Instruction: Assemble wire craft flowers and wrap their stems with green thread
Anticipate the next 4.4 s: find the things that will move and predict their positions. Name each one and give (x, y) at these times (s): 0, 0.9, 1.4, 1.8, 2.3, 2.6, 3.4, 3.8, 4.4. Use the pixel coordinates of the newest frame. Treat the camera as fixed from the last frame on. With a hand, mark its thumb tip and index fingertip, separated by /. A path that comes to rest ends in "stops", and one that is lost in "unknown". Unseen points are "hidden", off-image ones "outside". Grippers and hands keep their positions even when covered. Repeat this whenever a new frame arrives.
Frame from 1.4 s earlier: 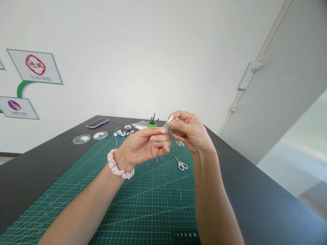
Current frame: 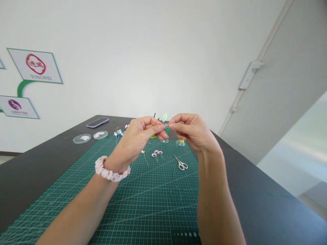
left hand: (167, 126)/(164, 132) (168, 125)/(168, 131) (167, 123)/(167, 130) (166, 123)/(167, 130) (165, 123)/(168, 127) (163, 121)/(166, 126) (163, 121)/(166, 128) (166, 123)/(167, 131) (168, 125)/(167, 130)

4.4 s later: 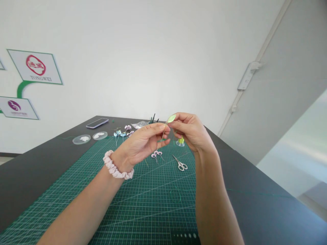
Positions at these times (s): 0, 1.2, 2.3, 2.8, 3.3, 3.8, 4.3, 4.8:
light green leaf on wire stem: (168, 122) (163, 120) (167, 124) (160, 128) (160, 130) (164, 133) (160, 121) (152, 114)
strand of green thread: hidden hidden hidden hidden hidden (167, 129) (161, 124) (154, 118)
left hand: (168, 126)/(167, 131) (168, 125)/(169, 136) (171, 130)/(168, 140) (164, 128)/(162, 132) (162, 131)/(160, 138) (166, 133)/(165, 137) (162, 121)/(157, 130) (154, 113)/(151, 120)
right hand: (165, 123)/(170, 126) (167, 123)/(169, 126) (165, 125)/(168, 129) (161, 133)/(164, 136) (161, 133)/(164, 137) (164, 127)/(167, 133) (161, 120)/(164, 127) (154, 120)/(160, 127)

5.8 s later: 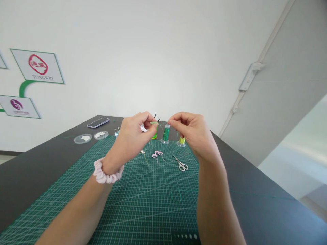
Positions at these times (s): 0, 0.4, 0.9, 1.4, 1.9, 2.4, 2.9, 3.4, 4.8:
light green leaf on wire stem: (156, 124) (158, 129) (162, 131) (157, 119) (150, 113) (152, 119) (159, 128) (161, 131) (161, 121)
strand of green thread: (163, 122) (164, 130) (165, 130) (159, 125) (154, 118) (160, 120) (165, 126) (166, 130) hidden
left hand: (154, 125)/(156, 129) (159, 129)/(156, 136) (163, 132)/(159, 137) (160, 120)/(153, 128) (151, 114)/(148, 120) (152, 121)/(152, 126) (159, 129)/(157, 134) (163, 132)/(158, 138) (162, 121)/(159, 127)
right hand: (167, 121)/(168, 126) (167, 126)/(169, 131) (163, 127)/(166, 131) (157, 125)/(161, 130) (153, 121)/(158, 127) (164, 118)/(165, 124) (167, 122)/(169, 128) (167, 126)/(169, 131) (163, 127)/(167, 131)

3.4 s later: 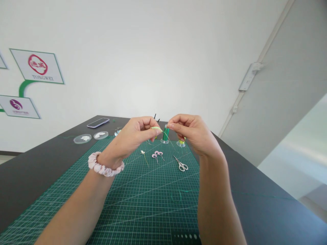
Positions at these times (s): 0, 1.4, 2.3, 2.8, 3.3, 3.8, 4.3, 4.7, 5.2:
light green leaf on wire stem: (160, 130) (160, 120) (154, 120) (154, 120) (153, 120) (145, 118) (154, 120) (155, 119) (158, 118)
strand of green thread: (166, 129) hidden (174, 123) (197, 120) (194, 117) (183, 119) (170, 122) (164, 120) hidden
left hand: (162, 131)/(158, 137) (161, 119)/(158, 125) (150, 115)/(146, 119) (148, 114)/(144, 118) (148, 115)/(145, 119) (137, 109)/(134, 113) (149, 113)/(147, 118) (149, 112)/(146, 117) (157, 115)/(154, 121)
right hand: (166, 125)/(168, 130) (162, 125)/(166, 130) (182, 135)/(180, 130) (212, 121)/(209, 118) (208, 114)/(208, 120) (189, 144)/(181, 136) (178, 118)/(180, 122) (172, 116)/(175, 123) (161, 128)/(157, 116)

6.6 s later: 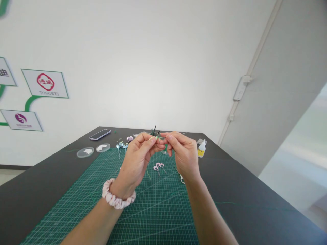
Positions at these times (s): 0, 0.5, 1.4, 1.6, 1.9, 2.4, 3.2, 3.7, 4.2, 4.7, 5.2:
light green leaf on wire stem: (158, 137) (159, 140) (154, 135) (153, 135) (152, 137) (152, 138) (154, 140) stops
strand of green thread: (161, 138) (169, 137) hidden hidden hidden hidden hidden hidden hidden hidden hidden
left hand: (158, 137)/(157, 143) (159, 139)/(157, 145) (152, 135)/(150, 140) (150, 135)/(150, 139) (147, 135)/(148, 139) (151, 140)/(152, 140) (151, 141)/(154, 141) (152, 142)/(154, 142) (155, 144)/(158, 141) (156, 142)/(156, 140) (155, 140)/(155, 140)
right hand: (166, 136)/(161, 137) (175, 132)/(175, 139) (151, 145)/(153, 140) (153, 144)/(152, 143) (151, 146)/(147, 153) (155, 145)/(148, 146) (156, 146)/(151, 151) (158, 145)/(152, 150) (161, 145)/(152, 148) stops

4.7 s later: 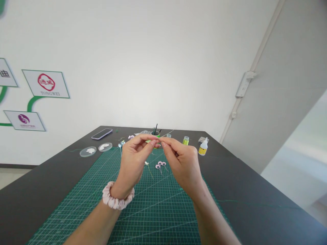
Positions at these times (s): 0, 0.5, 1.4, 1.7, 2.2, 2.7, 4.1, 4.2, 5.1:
left hand: (157, 141)/(158, 139) (156, 139)/(156, 139) (158, 140)/(155, 148) (155, 140)/(155, 141) (154, 140)/(157, 137) (158, 140)/(157, 138) (156, 138)/(158, 136) (157, 138)/(158, 136) (159, 140)/(155, 143)
right hand: (163, 143)/(153, 146) (163, 144)/(153, 145) (160, 144)/(153, 151) (158, 145)/(152, 154) (159, 146)/(155, 157) (159, 149)/(156, 161) (161, 148)/(158, 159) stops

